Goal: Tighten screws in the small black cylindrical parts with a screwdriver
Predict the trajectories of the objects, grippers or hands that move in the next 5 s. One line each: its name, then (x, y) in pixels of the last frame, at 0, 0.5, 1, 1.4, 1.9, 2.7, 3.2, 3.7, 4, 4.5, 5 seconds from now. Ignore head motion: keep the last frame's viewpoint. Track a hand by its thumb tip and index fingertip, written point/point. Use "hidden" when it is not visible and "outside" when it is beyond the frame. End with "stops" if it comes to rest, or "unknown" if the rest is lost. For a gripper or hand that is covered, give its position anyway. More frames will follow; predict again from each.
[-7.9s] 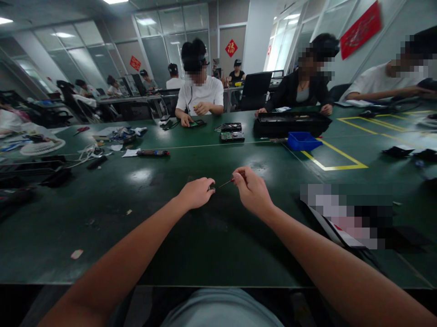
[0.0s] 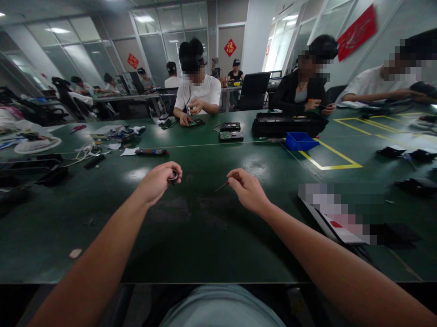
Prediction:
small black cylindrical part with silver rim: (173, 176) (214, 190) (211, 187) (211, 188) (210, 187) (214, 189) (213, 188) stops
small red-handled screwdriver: (227, 183) (236, 179) (231, 178) (230, 179) (230, 181) (235, 178) (233, 176) (230, 181) stops
left hand: (175, 177)/(181, 174) (214, 195)/(220, 188) (214, 192)/(218, 181) (215, 193)/(218, 181) (214, 192)/(217, 180) (218, 196)/(222, 182) (217, 193)/(220, 180) stops
right hand: (230, 179)/(227, 179) (240, 170)/(237, 174) (234, 173)/(232, 175) (232, 177)/(231, 180) (235, 175)/(229, 172) (238, 165)/(237, 174) (239, 168)/(236, 172) (229, 178)/(232, 180) (233, 177)/(230, 180) (235, 174)/(228, 176) (234, 175)/(227, 179)

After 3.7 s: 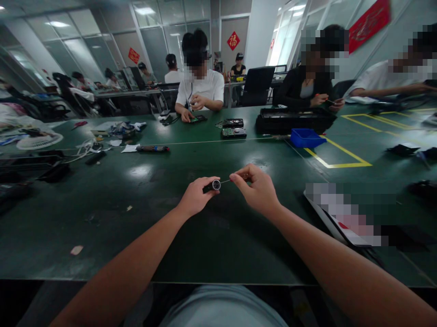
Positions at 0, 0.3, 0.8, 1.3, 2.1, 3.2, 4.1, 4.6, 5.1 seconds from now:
right hand: (232, 176)/(235, 178) (237, 175)/(234, 178) (239, 172)/(231, 173) (237, 173)/(230, 177) (234, 176)/(231, 170) (244, 162)/(241, 170) (240, 169)/(238, 174) stops

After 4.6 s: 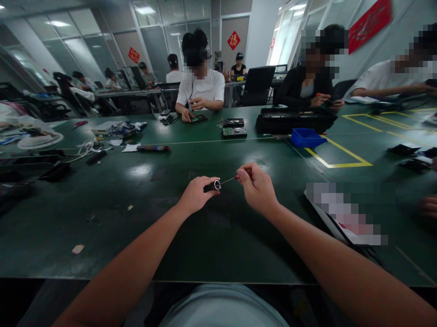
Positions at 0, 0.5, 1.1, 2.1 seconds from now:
small black cylindrical part with silver rim: (214, 186) (214, 185) (200, 174) (206, 176)
left hand: (218, 192)/(220, 180) (218, 191)/(219, 178) (204, 169)/(207, 169) (213, 178)/(214, 174)

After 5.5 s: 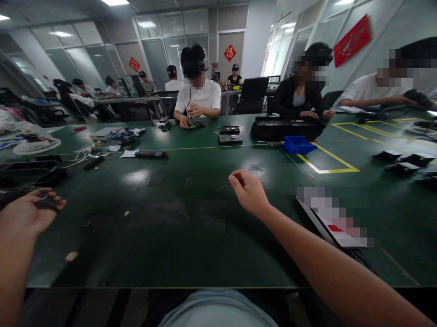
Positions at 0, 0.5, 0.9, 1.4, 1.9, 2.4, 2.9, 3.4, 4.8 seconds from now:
small black cylindrical part with silver rim: (47, 203) (164, 188) (206, 184) (209, 190) stops
left hand: (52, 195)/(47, 191) (167, 189)/(175, 183) (209, 192)/(214, 179) (211, 195)/(216, 183) stops
right hand: (231, 177)/(230, 181) (229, 179)/(229, 181) (227, 181)/(228, 185) (235, 177)/(232, 175) (233, 178)/(231, 177) (231, 176)/(234, 182) (232, 174)/(237, 184) (229, 181)/(228, 183) (238, 169)/(236, 175)

